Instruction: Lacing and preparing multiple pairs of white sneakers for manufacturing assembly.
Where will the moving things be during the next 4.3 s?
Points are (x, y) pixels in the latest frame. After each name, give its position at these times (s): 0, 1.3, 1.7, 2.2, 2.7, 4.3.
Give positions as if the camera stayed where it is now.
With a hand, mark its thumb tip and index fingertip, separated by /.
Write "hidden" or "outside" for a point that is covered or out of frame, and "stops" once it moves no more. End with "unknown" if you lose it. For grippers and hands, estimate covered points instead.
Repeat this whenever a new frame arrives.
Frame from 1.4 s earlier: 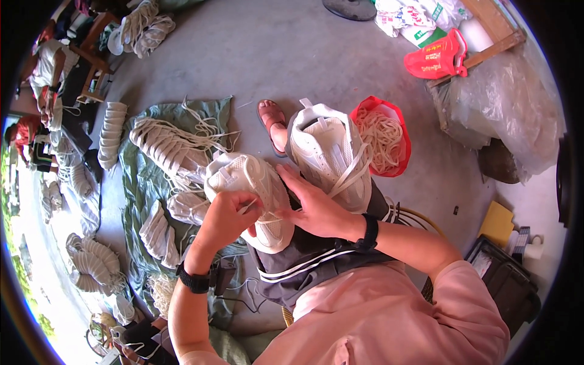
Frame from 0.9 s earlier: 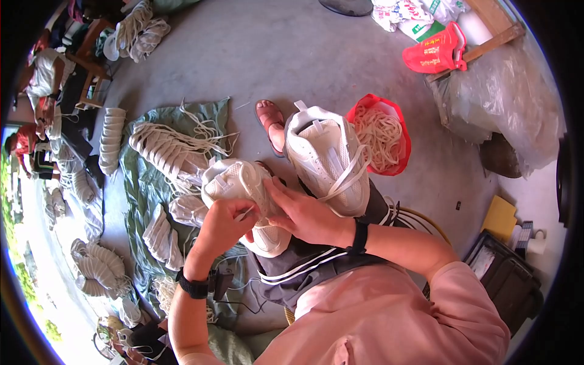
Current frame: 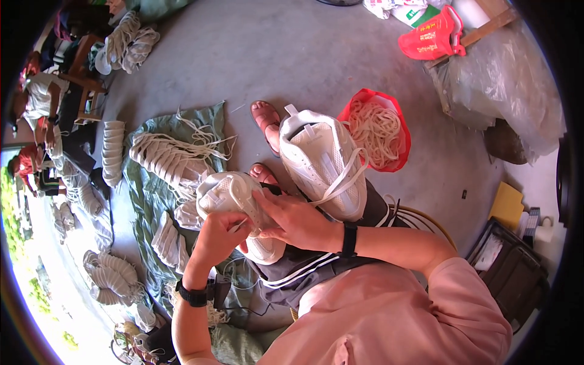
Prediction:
white sneaker upper: (239, 212) (234, 234) (235, 247) (235, 253) (238, 250) (230, 261)
cream shoelace: (251, 234) (247, 253) (255, 265) (262, 264) (265, 262) (327, 237)
left hand: (252, 226)/(254, 226) (245, 245)/(248, 244) (248, 258)/(253, 255) (248, 256)/(252, 257) (255, 255)/(260, 257) (258, 263)/(264, 252)
right hand: (266, 233)/(258, 187) (261, 248)/(253, 205) (239, 254)/(250, 196) (236, 258)/(242, 202) (235, 241)/(241, 194) (249, 274)/(219, 242)

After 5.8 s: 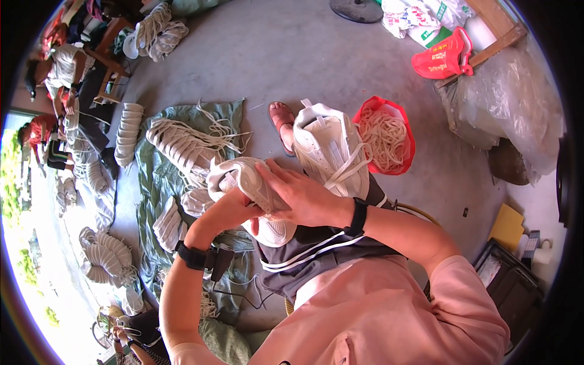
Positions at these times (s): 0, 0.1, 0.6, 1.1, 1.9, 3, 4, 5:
white sneaker upper: (252, 195) (252, 196) (252, 196) (249, 196) (250, 196) (253, 187) (251, 184) (251, 182)
cream shoelace: (339, 175) (339, 175) (338, 176) (335, 176) (335, 177) (266, 203) (259, 200) (257, 197)
left hand: (271, 209)/(274, 206) (270, 209)/(273, 207) (268, 208)/(270, 210) (267, 206)/(272, 202) (260, 206)/(263, 208) (260, 199)/(255, 199) (258, 197)/(252, 199) (256, 200)/(251, 188)
right hand: (277, 213)/(264, 159) (275, 211)/(263, 159) (256, 204)/(263, 153) (263, 202)/(251, 157) (261, 198)/(254, 153) (280, 194)/(285, 180) (276, 205)/(279, 198) (279, 200)/(279, 195)

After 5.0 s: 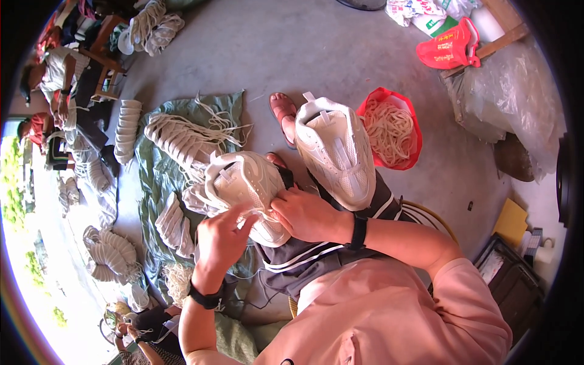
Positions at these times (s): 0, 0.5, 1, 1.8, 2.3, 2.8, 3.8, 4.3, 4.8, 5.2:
white sneaker upper: (249, 194) (253, 193) (253, 192) (254, 190) (255, 190) (256, 190) (250, 192) (251, 192) (256, 188) (262, 179)
cream shoelace: (256, 211) (246, 202) (246, 196) (258, 204) (240, 196) (259, 201) (253, 205) (256, 204) (260, 202) (267, 194)
left hand: (255, 215)/(250, 202) (218, 196)/(219, 196) (261, 205)/(260, 194) (262, 207)/(260, 195) (193, 181)/(194, 179) (265, 206)/(260, 196) (258, 210)/(252, 199) (260, 209)/(255, 199) (263, 206)/(259, 198) (269, 199)/(263, 191)
right hand: (280, 213)/(280, 207) (284, 213)/(282, 206) (283, 211)/(282, 204) (284, 210)/(281, 202) (285, 210)/(284, 205) (286, 203)/(290, 202) (271, 209)/(274, 212) (278, 207)/(278, 206) (281, 205)/(279, 190) (289, 199)/(285, 183)

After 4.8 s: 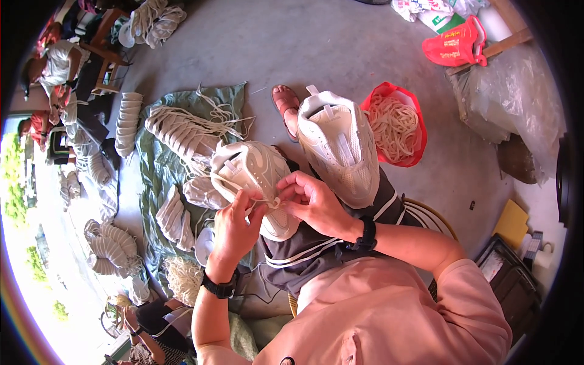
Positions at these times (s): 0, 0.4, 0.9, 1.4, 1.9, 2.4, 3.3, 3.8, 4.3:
white sneaker upper: (256, 186) (263, 176) (267, 169) (257, 173) (257, 176) (260, 175) (263, 167) (265, 170) (301, 148)
cream shoelace: (261, 201) (268, 192) (272, 191) (266, 193) (252, 188) (268, 193) (261, 186) (261, 186) (296, 178)
left hand: (264, 204)/(259, 195) (271, 197)/(264, 189) (272, 189)/(272, 185) (261, 193)/(260, 191) (247, 196)/(241, 192) (266, 192)/(264, 188) (255, 181)/(250, 186) (261, 185)/(251, 186) (291, 163)/(283, 173)
right hand: (283, 204)/(281, 188) (292, 198)/(288, 181) (283, 195)/(289, 143) (271, 195)/(283, 144) (273, 197)/(283, 147) (275, 198)/(287, 147) (276, 191)/(288, 141) (279, 196)/(292, 142) (309, 185)/(323, 126)

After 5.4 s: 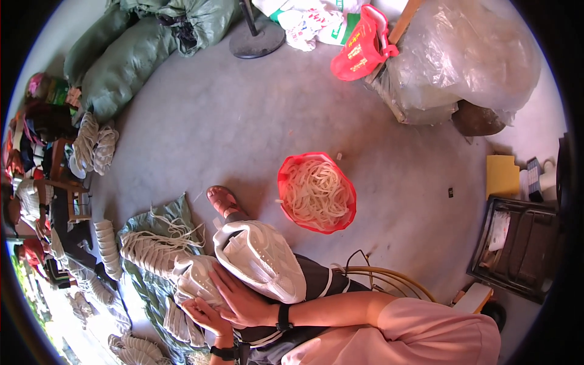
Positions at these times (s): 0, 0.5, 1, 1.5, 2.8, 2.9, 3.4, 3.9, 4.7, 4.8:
white sneaker upper: (201, 285) (217, 333) (205, 341) (194, 348) (185, 341) (185, 341) hidden hidden (188, 344) (187, 344)
left hand: (198, 299)/(203, 304) (213, 339)/(215, 338) (207, 344)/(210, 343) (198, 349)/(193, 341) (192, 353)/(193, 348) stops
right hand: (221, 310)/(214, 269) (238, 346)/(229, 318) unknown

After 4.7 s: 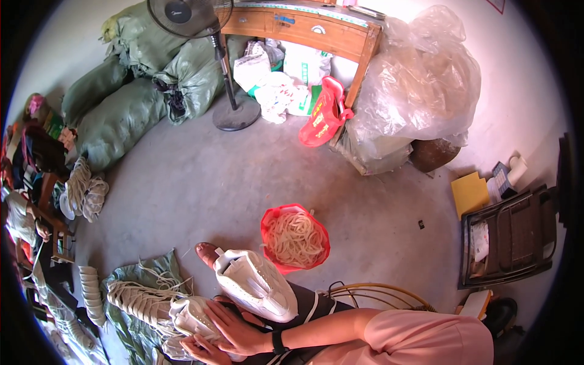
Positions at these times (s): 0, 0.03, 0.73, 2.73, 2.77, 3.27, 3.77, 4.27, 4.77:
white sneaker upper: (196, 321) (196, 321) (196, 323) (203, 318) (203, 318) (205, 318) (212, 318) (232, 316) (262, 317)
left hand: (199, 334)/(201, 338) (199, 334)/(201, 338) (195, 335)/(197, 337) (200, 330)/(205, 334) (200, 330)/(205, 334) (202, 331)/(206, 334) (207, 331)/(209, 333) (221, 331)/(220, 331) (258, 324)/(252, 325)
right hand: (218, 342)/(209, 306) (218, 341)/(209, 306) (218, 341)/(209, 307) (221, 337)/(213, 304) (221, 337)/(214, 304) (223, 337)/(216, 305) (229, 336)/(222, 303) (250, 337)/(241, 303) (272, 334)/(270, 304)

